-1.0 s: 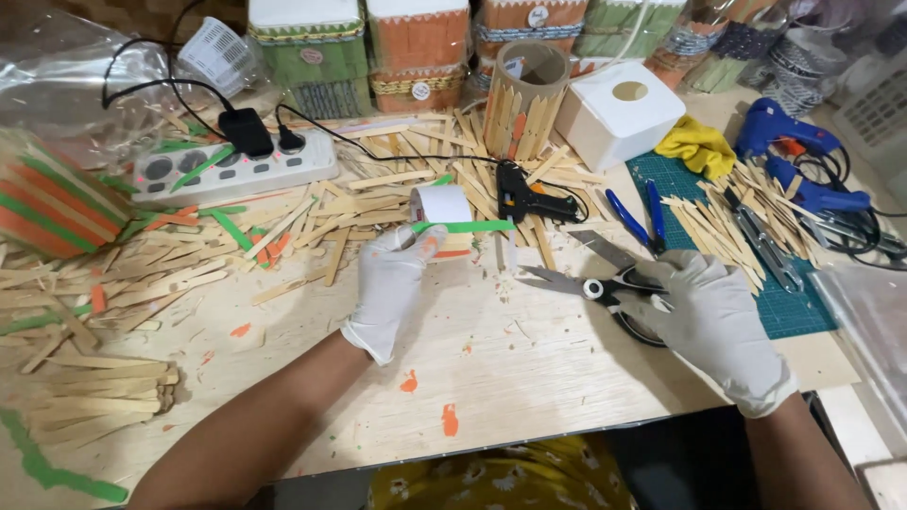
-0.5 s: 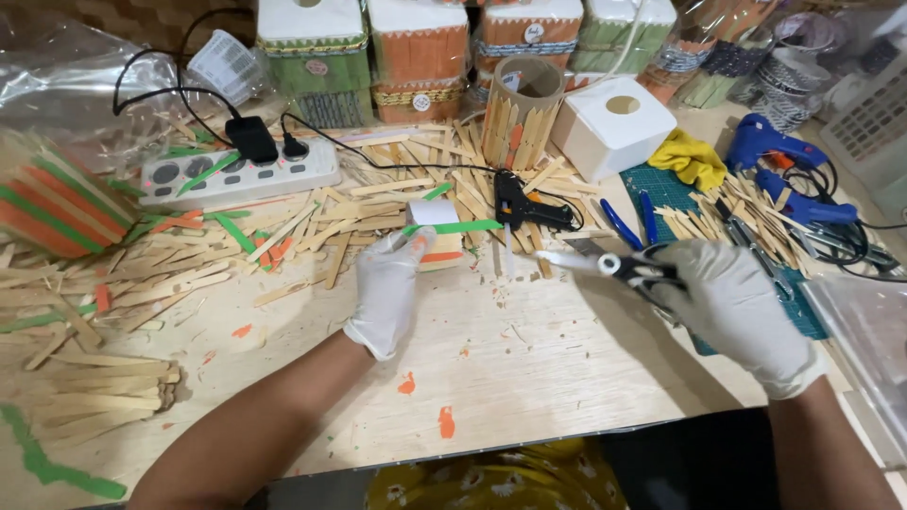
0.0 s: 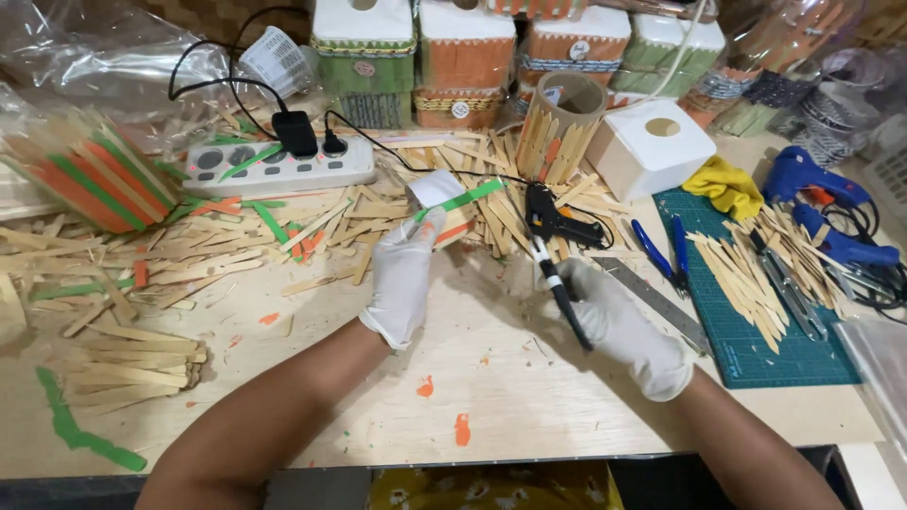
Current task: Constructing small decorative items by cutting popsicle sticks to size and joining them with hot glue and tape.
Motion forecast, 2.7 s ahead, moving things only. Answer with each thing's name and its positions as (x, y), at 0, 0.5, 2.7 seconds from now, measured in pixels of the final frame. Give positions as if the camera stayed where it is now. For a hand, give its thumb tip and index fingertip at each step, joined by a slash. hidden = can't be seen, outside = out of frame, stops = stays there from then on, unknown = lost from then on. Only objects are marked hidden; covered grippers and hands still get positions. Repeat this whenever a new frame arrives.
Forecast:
black and white scissors: (551, 278) (532, 286) (552, 281)
green popsicle stick: (459, 200) (469, 192) (523, 207)
small cardboard cup covered with colored sticks: (441, 210) (441, 189) (460, 263)
left hand: (448, 208)/(439, 202) (447, 212)/(438, 199) (477, 211)/(486, 204)
right hand: (536, 311)/(542, 286) (523, 317)/(535, 324) (559, 277)/(565, 274)

